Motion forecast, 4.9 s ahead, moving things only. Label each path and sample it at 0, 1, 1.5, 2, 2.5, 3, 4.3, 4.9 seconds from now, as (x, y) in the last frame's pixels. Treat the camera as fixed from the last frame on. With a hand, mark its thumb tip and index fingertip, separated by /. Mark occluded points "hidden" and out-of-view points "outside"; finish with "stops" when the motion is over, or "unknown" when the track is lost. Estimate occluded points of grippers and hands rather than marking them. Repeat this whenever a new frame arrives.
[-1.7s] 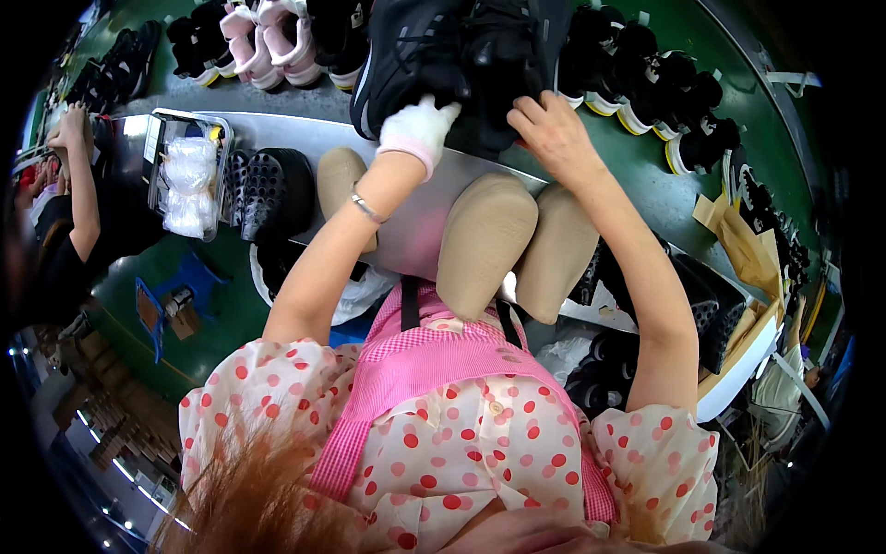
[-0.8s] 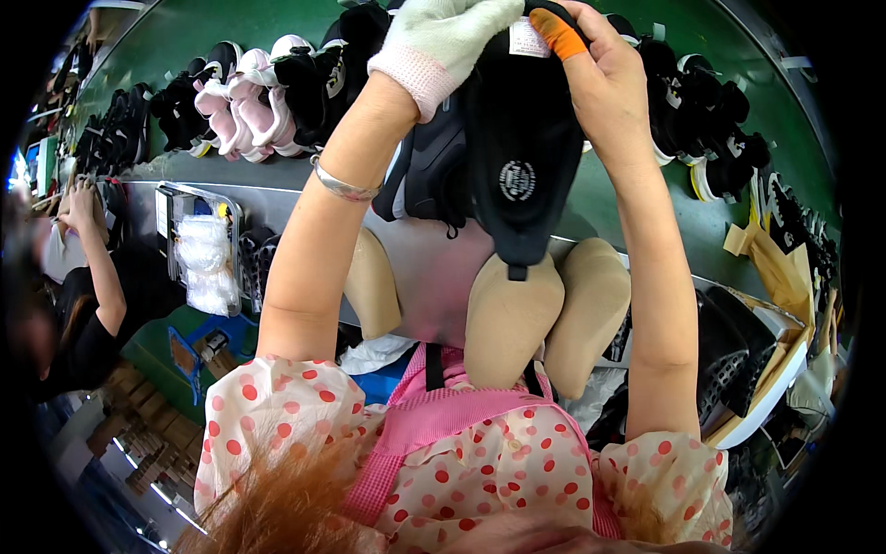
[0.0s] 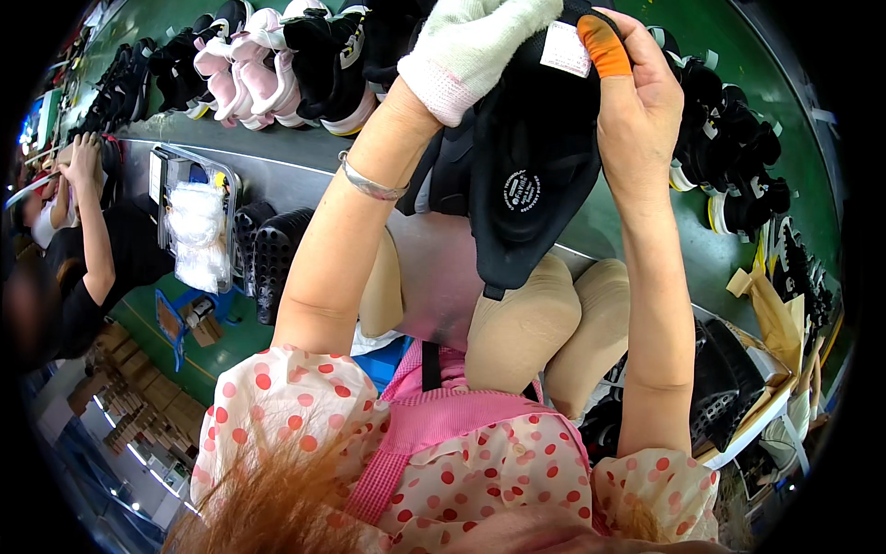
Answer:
black sneaker with red sole: (537, 145) (538, 154) (539, 149) (605, 168) (722, 79) (695, 68) outside outside
black sneaker with red sole: (440, 169) (440, 169) (440, 169) (464, 80) outside (609, 10) outside outside
left hand: (542, 8)/(548, 20) (554, 6)/(563, 16) (519, 10)/(527, 14) (491, 174)/(427, 89) (600, 21)/outside (646, 190)/(667, 121) unknown
right hand: (585, 26)/(577, 21) (593, 26)/(580, 25) (535, 145)/(601, 75) (657, 215)/(653, 183) (762, 124)/(765, 106) (704, 92)/(720, 88) (683, 245)/(674, 220) (658, 244)/(641, 214)

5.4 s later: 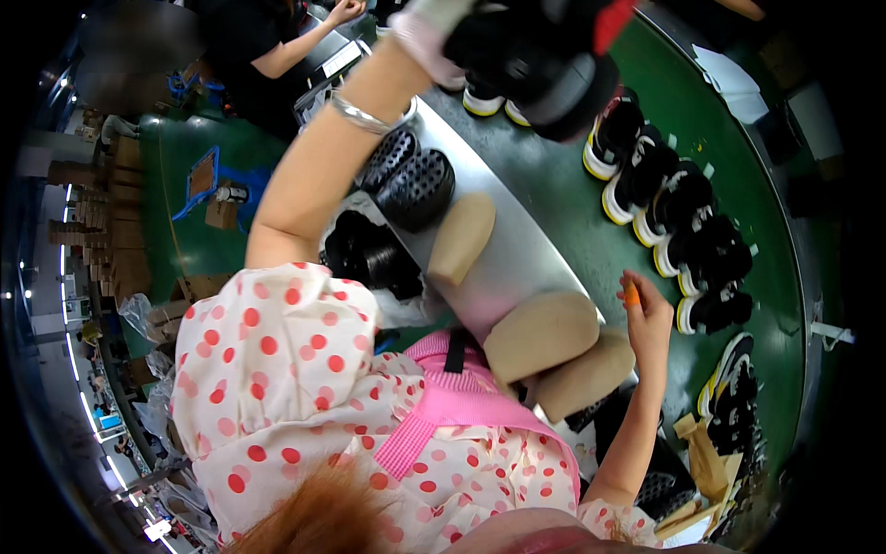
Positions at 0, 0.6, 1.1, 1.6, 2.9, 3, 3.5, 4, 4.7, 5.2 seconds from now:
black sneaker with red sole: (581, 28) (338, 45) (406, 43) (406, 38) (399, 42) (399, 42) (399, 42) (399, 42) (399, 42) hidden
black sneaker with red sole: (533, 72) (286, 123) (336, 35) (343, 29) (384, 19) (384, 19) (384, 19) (384, 19) (384, 19) hidden
black sneaker with white and yellow sole: (612, 133) (612, 133) (612, 133) (612, 133) (600, 110) (605, 109) (632, 172) (632, 172) (642, 202) (658, 252)
black sneaker with white and yellow sole: (638, 175) (638, 175) (638, 175) (638, 175) (638, 175) (628, 160) (654, 239) stops
black sneaker with white and yellow sole: (674, 204) (674, 204) (674, 204) (674, 204) (669, 185) (671, 186) (680, 259) (680, 254) (692, 270) (700, 313)
black sneaker with white and yellow sole: (695, 238) (695, 238) (695, 238) (695, 238) (695, 238) (695, 238) (710, 280) (710, 279) (709, 309) (718, 334)
black sneaker with white and yellow sole: (716, 265) (716, 265) (716, 265) (716, 265) (716, 265) (716, 265) (731, 305) (725, 323) (727, 390) (720, 456)
black sneaker with white and yellow sole: (714, 310) (714, 310) (714, 310) (714, 310) (714, 310) (714, 310) (728, 340) (727, 359) (726, 416) (717, 467)
left hand: outside (263, 58)/(277, 44) (377, 112)/(370, 81) (361, 96)/(359, 70) (605, 152)/(596, 133) (604, 156)/(596, 138) (604, 105)/(584, 100) (536, 66)/(516, 56) (625, 206)/(629, 162) (647, 172)/(648, 137)
right hand: (627, 285)/(624, 273) (593, 334)/(589, 315) (582, 303)/(577, 285) (575, 277)/(573, 267) (636, 212)/(656, 204) (641, 211)/(656, 209) (666, 298)/(681, 295) (661, 291)/(674, 288) (661, 292)/(667, 297) (595, 469)/(609, 469)

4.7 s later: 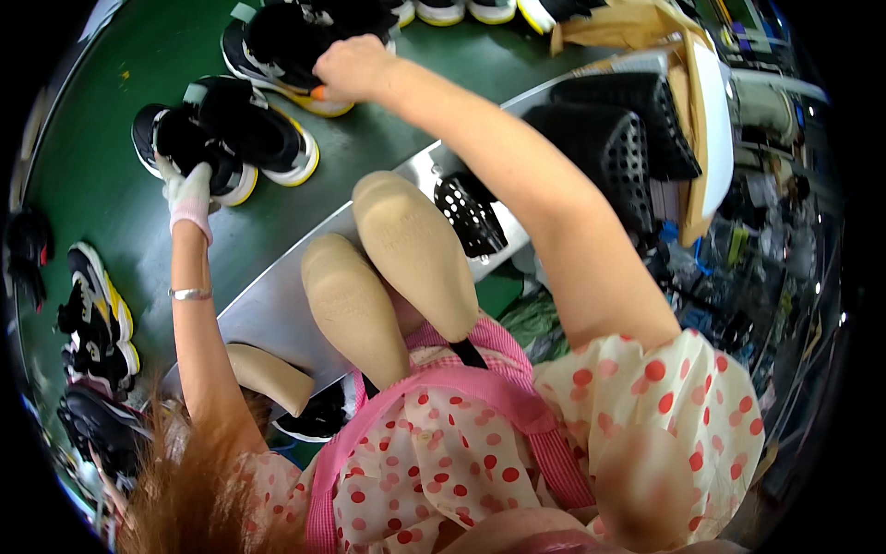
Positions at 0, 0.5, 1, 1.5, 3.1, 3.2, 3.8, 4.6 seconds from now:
black sneaker with white and yellow sole: (191, 150) (220, 163) (220, 163) hidden hidden hidden hidden hidden
black sneaker with white and yellow sole: (284, 55) (335, 52) (335, 52) hidden hidden hidden hidden hidden
black sneaker with white and yellow sole: (353, 17) (386, 9) (386, 9) hidden hidden hidden hidden hidden
black sneaker with white and yellow sole: (484, 10) (625, 81) hidden hidden hidden hidden hidden hidden
black sneaker with white and yellow sole: (538, 20) (645, 83) hidden hidden hidden hidden hidden hidden
pair of black sneakers with red soles: hidden (697, 328) (658, 284) (624, 356) (396, 523) (380, 513) (314, 398) (350, 396)
left hand: (203, 164)/(161, 154) (132, 192)/(109, 174) (632, 273)/(637, 258) (645, 237)/(640, 230) (606, 234)/(609, 226) (606, 233)/(608, 225) (620, 219)/(621, 212) (606, 261)/(607, 248)
right hand: (313, 102)/(327, 86) (526, 328)/(534, 317) (623, 277)/(629, 271) (610, 384)/(606, 379) (376, 528)/(365, 527) (359, 519)/(348, 518) (320, 384)/(302, 373) (344, 394)/(331, 385)

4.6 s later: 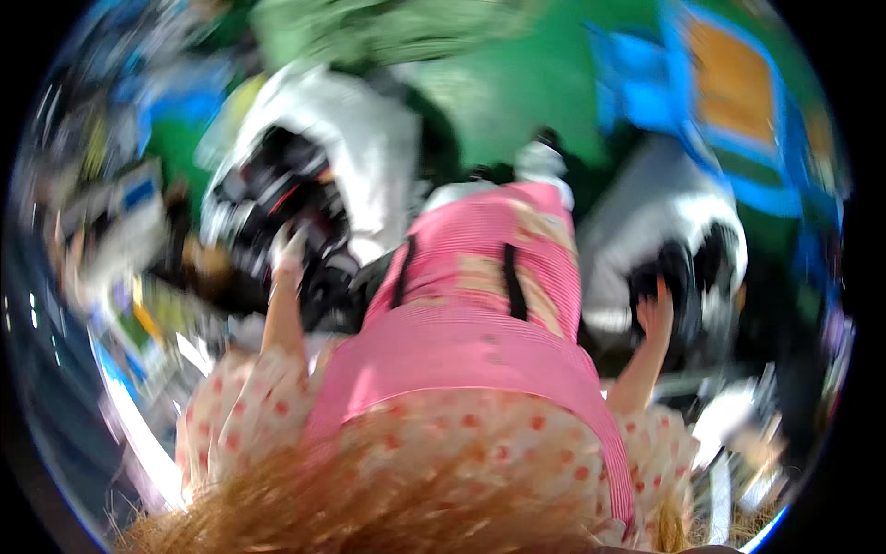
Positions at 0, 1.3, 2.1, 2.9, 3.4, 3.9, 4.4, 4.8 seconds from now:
pair of black sneakers with red soles: (662, 284) hidden hidden (650, 304) (650, 304) (650, 304) hidden hidden
pair of black sneakers with red soles: hidden (233, 218) (140, 413) (572, 465) (688, 378) (667, 337) (549, 407) hidden
black sneaker with red sole: hidden hidden hidden hidden hidden hidden (316, 121) (306, 151)
left hand: (305, 227)/(298, 221) (230, 189)/(217, 197) (175, 314)/(161, 315) (577, 364)/(599, 329) (687, 315)/(696, 314) (692, 289)/(691, 313) (408, 282)/(402, 286) (306, 247)/(317, 245)
right hand: (664, 282)/(662, 283) (278, 148)/(269, 142) (158, 302)/(155, 316) (505, 369)/(507, 375) (560, 306)/(564, 305) (494, 277)/(493, 276) (305, 145)/(302, 127) (281, 187)/(261, 187)

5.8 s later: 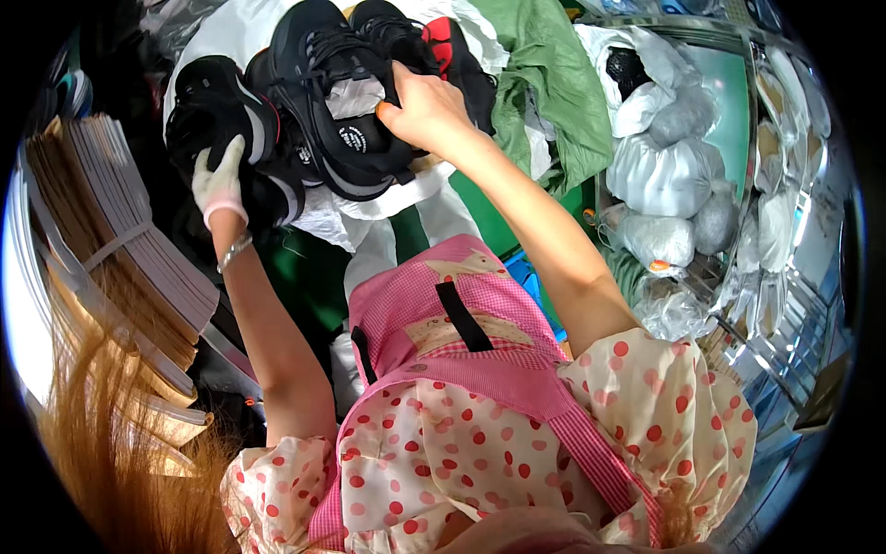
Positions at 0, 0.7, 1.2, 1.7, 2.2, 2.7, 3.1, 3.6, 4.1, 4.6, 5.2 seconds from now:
pair of black sneakers with red soles: (346, 97) (612, 111) (563, 98) (563, 98) (563, 98) (563, 98) hidden hidden hidden hidden hidden
pair of black sneakers with red soles: (228, 132) (587, 51) (511, 77) (531, 55) (531, 55) (531, 55) hidden hidden hidden hidden hidden
pair of black sneakers with red soles: hidden (328, 113) (328, 113) (328, 113) (330, 130) (411, 116) (585, 83) (538, 68) stops
black sneaker with red sole: (464, 72) (464, 72) (464, 72) (464, 72) (409, 82) (513, 88) (609, 134) (587, 146) (580, 135) stops
brown paper sheet: (396, 72) (396, 72) (396, 72) (396, 72) (396, 72) (396, 72) (396, 72) (396, 72) (381, 122) (392, 106) (450, 85)
tan cardboard shoe insert: hidden (395, 130) (395, 130) (395, 130) (395, 130) (395, 130) (395, 130) (395, 130) (395, 130) (415, 116) (462, 101)
left hand: (240, 138)/(214, 146) (605, 92)/(595, 76) (520, 100)/(520, 89) (529, 130)/(526, 112) (360, 143)/(336, 150) (400, 135)/(390, 114) (583, 97)/(579, 90) (562, 99)/(563, 87) (370, 164)/(350, 147) (394, 142)/(371, 125) (475, 144)/(460, 121)
right hand: (383, 104)/(393, 74) (616, 136)/(621, 138) (546, 114)/(561, 109) (524, 117)/(517, 110) (407, 135)/(426, 116) (526, 113)/(524, 94) (603, 140)/(606, 136) (578, 152)/(575, 161) (434, 151)/(434, 119) (419, 136)/(415, 122) (449, 113)/(455, 90)

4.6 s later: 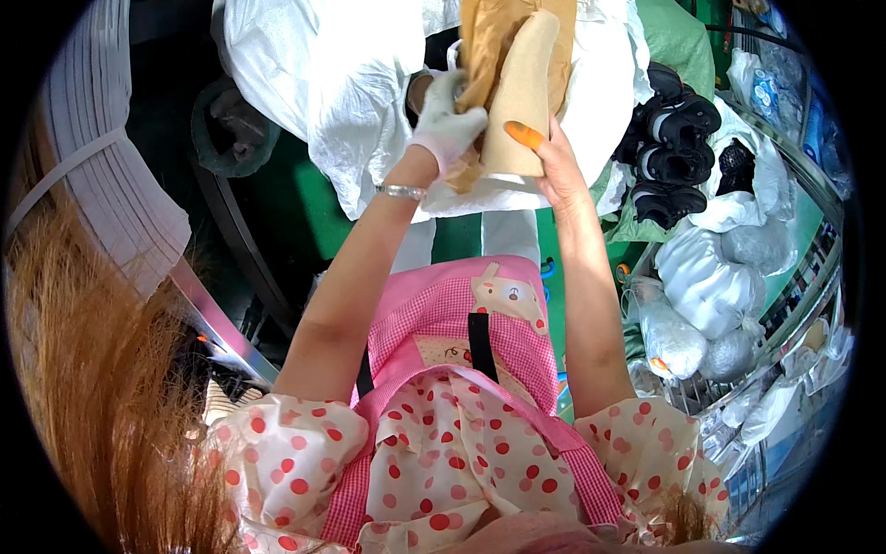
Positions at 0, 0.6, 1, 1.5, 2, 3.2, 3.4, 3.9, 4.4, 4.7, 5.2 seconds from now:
brown paper sheet: (498, 69) (580, 82) (691, 168) (642, 99) (655, 100) hidden hidden hidden hidden hidden hidden
tan cardboard shoe insert: (523, 97) (586, 109) (621, 77) (645, 55) hidden hidden hidden hidden hidden hidden hidden
shoe inserts wrapped in white paper: hidden (472, 95) (460, 103) (438, 103) (423, 135) hidden hidden hidden hidden hidden hidden
white woven sack: (415, 97) (415, 97) (415, 97) (415, 97) (415, 97) (415, 97) (415, 97) (435, 87) (422, 116) (435, 123) (444, 114)
left hand: (481, 114)/(462, 78) (574, 167)/(571, 131) (454, 93)/(399, 79) (398, 101)/(370, 101) (387, 130)/(364, 116) (29, 276)/(29, 256) (29, 308)/(26, 284) (419, 186)/(434, 150) (335, 38)/(332, 55) (496, 19)/(486, 5) (546, 25)/outside
right hand: (517, 125)/(517, 102) (566, 116)/(582, 90) (709, 172)/(698, 146) (625, 75)/(653, 63) (649, 88)/(673, 82) unknown

